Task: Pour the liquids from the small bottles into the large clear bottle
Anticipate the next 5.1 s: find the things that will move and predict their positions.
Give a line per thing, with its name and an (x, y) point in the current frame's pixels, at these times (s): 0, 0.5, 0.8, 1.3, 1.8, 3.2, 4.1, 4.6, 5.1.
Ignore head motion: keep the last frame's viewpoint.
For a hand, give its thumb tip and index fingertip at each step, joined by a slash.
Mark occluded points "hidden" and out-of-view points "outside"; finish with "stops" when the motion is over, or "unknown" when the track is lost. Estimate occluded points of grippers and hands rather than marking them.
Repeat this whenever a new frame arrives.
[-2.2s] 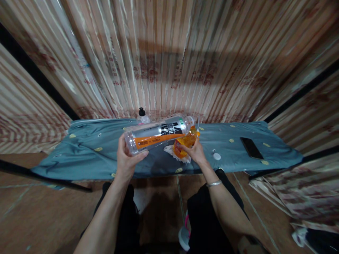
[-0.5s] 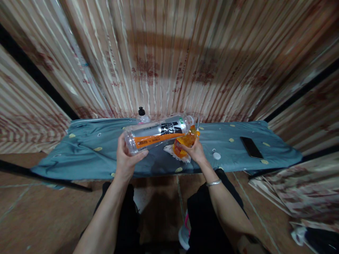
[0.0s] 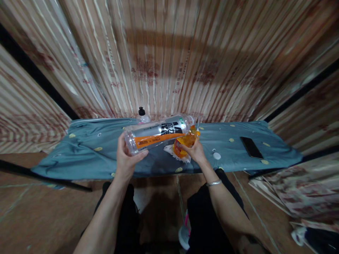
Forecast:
large clear plastic bottle with orange handle: (158, 134) (158, 134) (158, 133) (158, 134) (158, 134) (158, 134) (158, 135) (162, 137) (165, 139)
left hand: (149, 152)/(131, 133) (148, 151)/(131, 132) (149, 151)/(131, 133) (149, 152)/(131, 133) (149, 152)/(131, 133) (148, 152)/(131, 132) (149, 154)/(131, 135) (155, 157)/(142, 142) (164, 160)/(158, 147)

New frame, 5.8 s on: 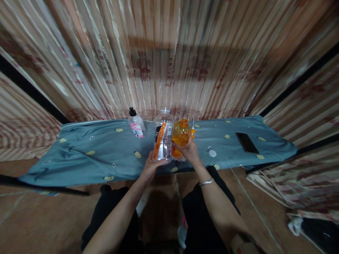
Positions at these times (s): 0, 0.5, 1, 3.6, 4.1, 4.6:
large clear plastic bottle with orange handle: (164, 137) (165, 139) (140, 135) (133, 140) stops
orange pump dispenser with tube: (193, 131) (193, 131) (193, 131) (192, 132) (194, 132) (251, 110)
left hand: (168, 159)/(162, 151) (173, 161)/(162, 149) (151, 152)/(140, 150) (182, 151)/(172, 137) stops
right hand: (172, 143)/(181, 135) (172, 143)/(180, 135) (172, 143)/(181, 135) (194, 135)/(189, 130) (193, 135)/(190, 135) (233, 117)/(233, 110)

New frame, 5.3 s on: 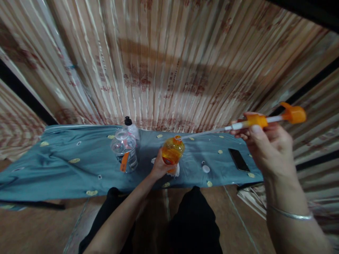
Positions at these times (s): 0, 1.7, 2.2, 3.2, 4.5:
orange pump dispenser with tube: (256, 122) (180, 136) stops
left hand: (177, 166)/(168, 150) (178, 165)/(168, 149) (178, 165)/(168, 149) (179, 159)/(165, 139) (180, 144)/(177, 138)
right hand: (250, 125)/(241, 121) (174, 144)/(176, 133) (175, 142)/(173, 137) (174, 142)/(176, 140) (173, 140)/(178, 138)

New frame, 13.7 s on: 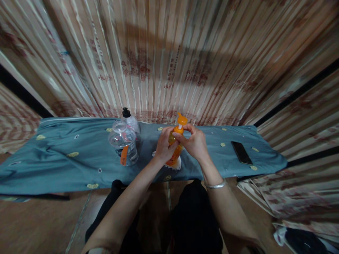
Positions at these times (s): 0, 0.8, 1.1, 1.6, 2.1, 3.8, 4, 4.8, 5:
translucent orange bottle: (175, 148) (175, 144) (174, 145) (167, 143) (168, 145) hidden hidden hidden (156, 139)
orange pump dispenser with tube: (179, 128) (181, 128) (179, 128) (169, 124) (171, 129) hidden hidden hidden (164, 125)
white tissue: (177, 165) (177, 165) (176, 166) (176, 161) (182, 149) (177, 144) (173, 142) (165, 140) (166, 140)
left hand: (179, 139)/(176, 130) (184, 151)/(170, 130) (181, 154)/(165, 132) (175, 152)/(160, 131) (173, 154)/(161, 134) unknown
right hand: (172, 130)/(177, 130) (188, 134)/(185, 131) (179, 154)/(177, 150) (176, 151)/(179, 154) (180, 140)/(179, 141) (177, 143)/(170, 142) (171, 144)/(170, 134) (150, 153)/(166, 136) (151, 153)/(164, 135)

